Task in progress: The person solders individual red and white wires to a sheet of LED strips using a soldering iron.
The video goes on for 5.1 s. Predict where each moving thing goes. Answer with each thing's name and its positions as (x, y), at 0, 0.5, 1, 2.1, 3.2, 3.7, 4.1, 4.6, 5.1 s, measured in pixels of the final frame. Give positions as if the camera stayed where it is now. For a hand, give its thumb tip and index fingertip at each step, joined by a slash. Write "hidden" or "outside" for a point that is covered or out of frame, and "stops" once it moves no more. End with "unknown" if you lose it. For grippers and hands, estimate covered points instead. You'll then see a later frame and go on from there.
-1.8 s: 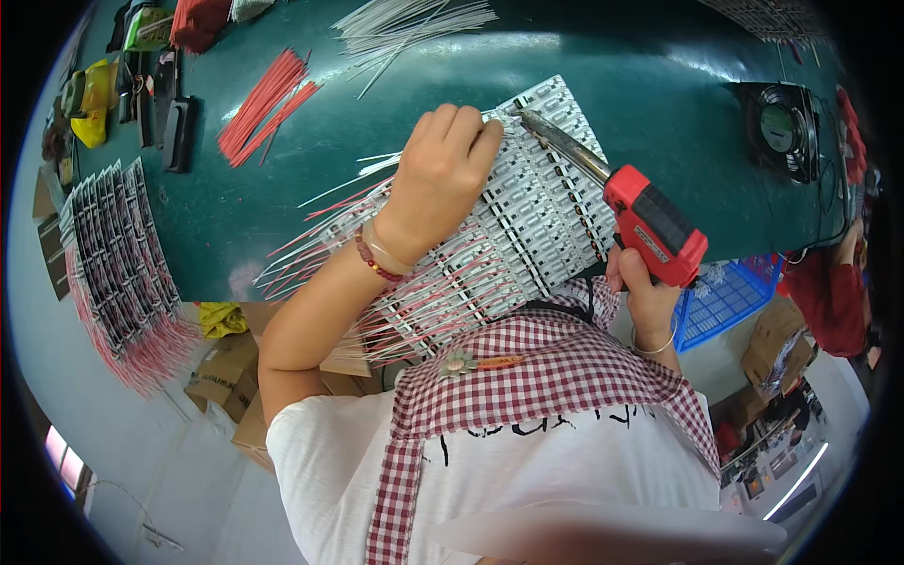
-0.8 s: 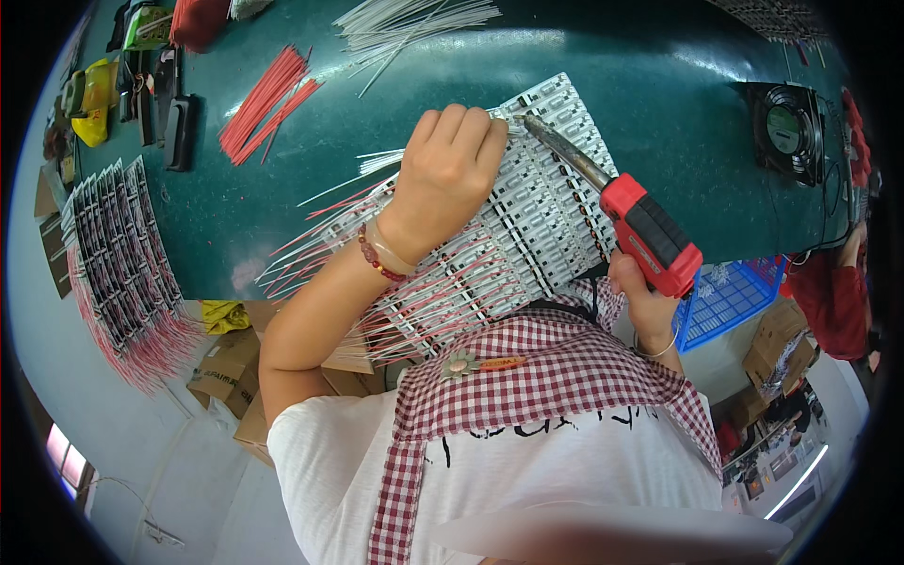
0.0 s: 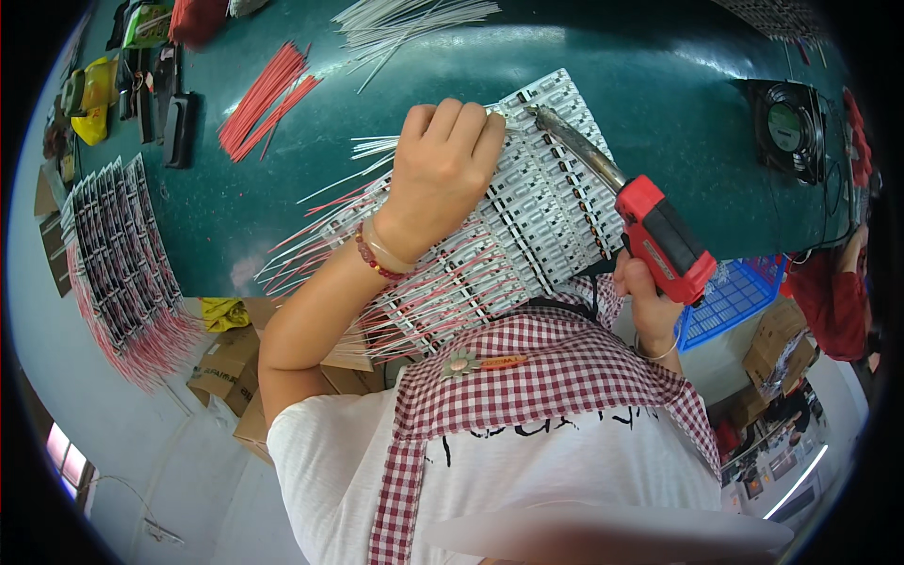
red and black soldering gun: (650, 220) (644, 230) (640, 237) (653, 240) (655, 254) (667, 262) (657, 267) (666, 273) (653, 277)
small bunch of white wires: (393, 145) (400, 172) (402, 170) (410, 180) (419, 194) (416, 187) (426, 198) stops
left hand: (483, 149)/(493, 125) (487, 159)/(508, 134) (493, 162)/(503, 142) (500, 173)/(519, 147) (507, 187)/(522, 160) (503, 182)/(521, 159) (512, 201)/(524, 174) (512, 199)/(520, 176) (518, 209)/(529, 187)
right hand: (614, 264)/(621, 240) (623, 265)/(626, 237) (606, 272)/(612, 260) (639, 280)/(629, 251) (637, 292)/(629, 261) (648, 300)/(640, 255) (643, 306)/(634, 266) (646, 311)/(639, 266) (639, 315)/(629, 277)

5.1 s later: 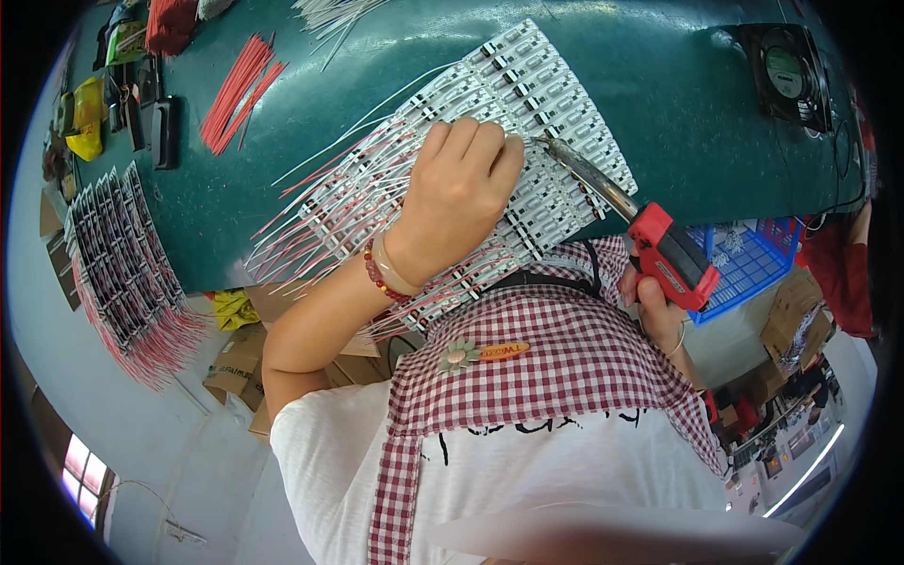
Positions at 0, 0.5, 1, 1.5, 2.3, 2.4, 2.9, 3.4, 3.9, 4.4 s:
red and black soldering gun: (658, 242) (663, 250) (665, 257) (657, 247) (657, 254) (657, 253) (655, 255) (655, 256) (659, 256) (660, 265)
right hand: (644, 284)/(633, 243) (634, 284)/(628, 268) (644, 295)/(632, 265) (628, 282)/(621, 271) (636, 292)/(626, 268) (636, 293)/(626, 262) (629, 295)/(625, 252) (631, 297)/(629, 246) (630, 295)/(630, 245) (638, 303)/(634, 255)

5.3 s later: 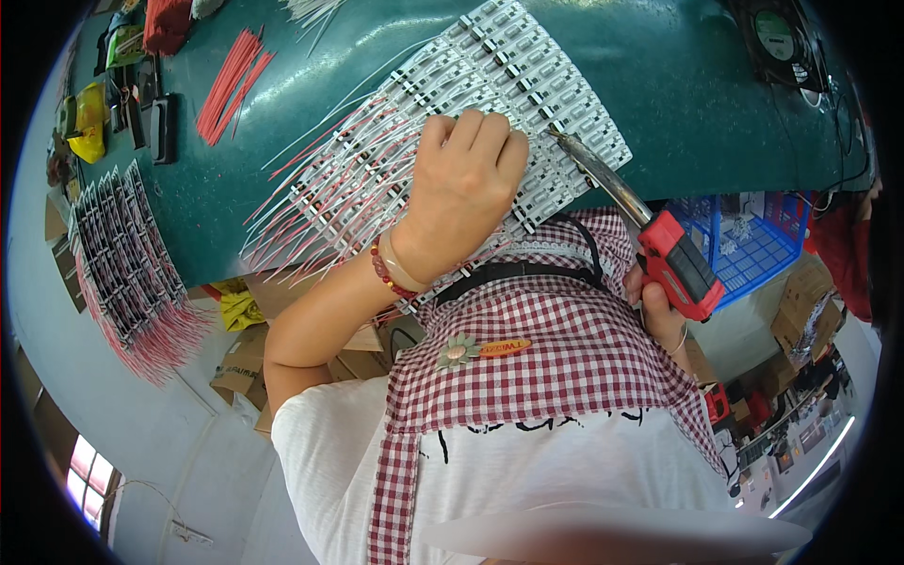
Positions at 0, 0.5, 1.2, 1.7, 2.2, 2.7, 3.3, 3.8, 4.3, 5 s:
red and black soldering gun: (668, 250) (657, 259) (692, 247) (695, 242) (691, 236) (690, 228) (692, 229) (670, 253) (653, 256) (661, 258)
small bunch of white wires: hidden hidden hidden hidden hidden outside outside (429, 204) stops
left hand: (507, 166)/(512, 147) (511, 170)/(529, 156) outside outside outside outside outside (517, 182)/(540, 165) (514, 183)/(535, 160) (519, 179)/(537, 158)
right hand: (640, 289)/(634, 254) (628, 290)/(625, 283) (668, 291)/(657, 239) (671, 280)/(662, 229) (669, 275)/(661, 223) (668, 266)/(660, 219) (675, 265)/(663, 214) (659, 292)/(635, 261) (631, 288)/(624, 279) (634, 291)/(627, 277)

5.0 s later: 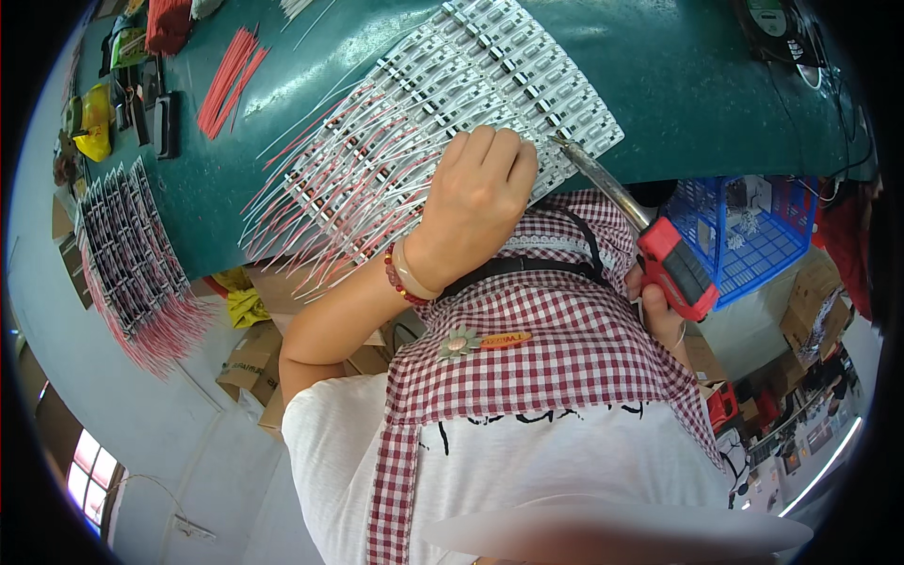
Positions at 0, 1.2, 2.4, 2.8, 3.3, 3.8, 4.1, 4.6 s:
red and black soldering gun: (665, 254) (671, 266) (674, 266) (724, 243) (718, 190) (731, 202) (737, 202) (743, 201)
small bunch of red wires: hidden hidden hidden hidden hidden hidden (257, 52) (179, 79)
left hand: (515, 171)/(533, 149) (514, 172)/(534, 155) (510, 164)/(513, 158) outside (257, 52)/(231, 44) (262, 62)/(257, 60) (250, 58)/(250, 59) (187, 82)/(203, 61)
right hand: (637, 288)/(630, 273) (637, 297)/(631, 281) (648, 298)/(633, 268) (701, 279)/(692, 223) (704, 240)/(685, 179) (710, 247)/(692, 185) (715, 246)/(695, 181) (724, 242)/(705, 178)

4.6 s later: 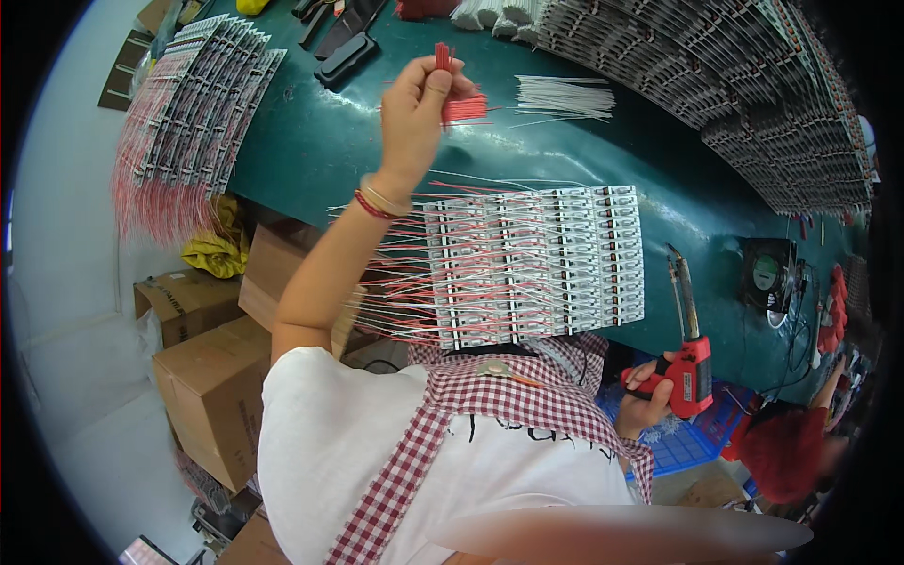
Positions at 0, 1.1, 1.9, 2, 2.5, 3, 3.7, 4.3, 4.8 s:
red and black soldering gun: (691, 366) (675, 250) (656, 257) (654, 258) (670, 256) (688, 295) (642, 302) (649, 315) (654, 321)
small bunch of red wires: (444, 61) (621, 278) (607, 283) (607, 283) (609, 294) (517, 186) (517, 188) (516, 191) (517, 204)
left hand: (451, 71)/(464, 69) (617, 279)/(617, 279) (604, 284)/(607, 275) (603, 285)/(606, 276) (603, 297)/(604, 289) (557, 208)/(566, 203) (568, 218)/(579, 207) (570, 217)/(587, 210) (574, 232)/(586, 220)
right hand: (673, 384)/(672, 350) (622, 290)/(635, 281) (606, 294)/(624, 284) (609, 294)/(625, 284) (628, 296)/(637, 266) (676, 329)/(659, 296) (616, 330)/(625, 324) (617, 342)/(628, 329) (628, 347)/(633, 335)

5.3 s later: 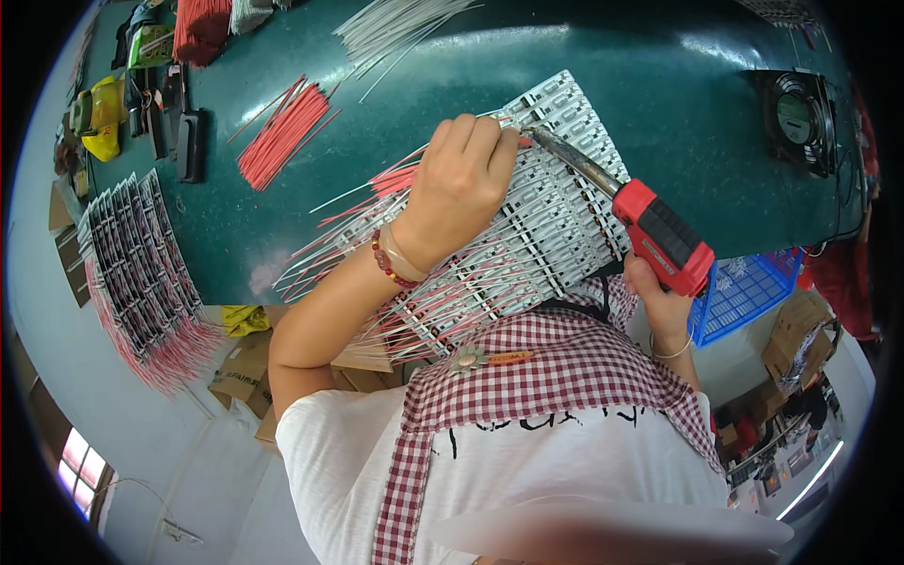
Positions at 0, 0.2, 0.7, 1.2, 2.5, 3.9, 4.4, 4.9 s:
red and black soldering gun: (646, 220) (650, 223) (653, 220) (663, 217) (645, 227) (661, 231) (650, 238) (663, 240)
small bunch of red wires: (414, 177) (413, 181) (416, 183) (415, 181) (417, 186) (414, 188) (420, 211) (423, 197)
left hand: (503, 160)/(507, 138) (502, 159)/(506, 138) (504, 158)/(505, 140) (503, 154)/(504, 140) (504, 163)/(504, 149) (503, 166)/(513, 147) (509, 174)/(513, 155) (509, 172)/(511, 159)

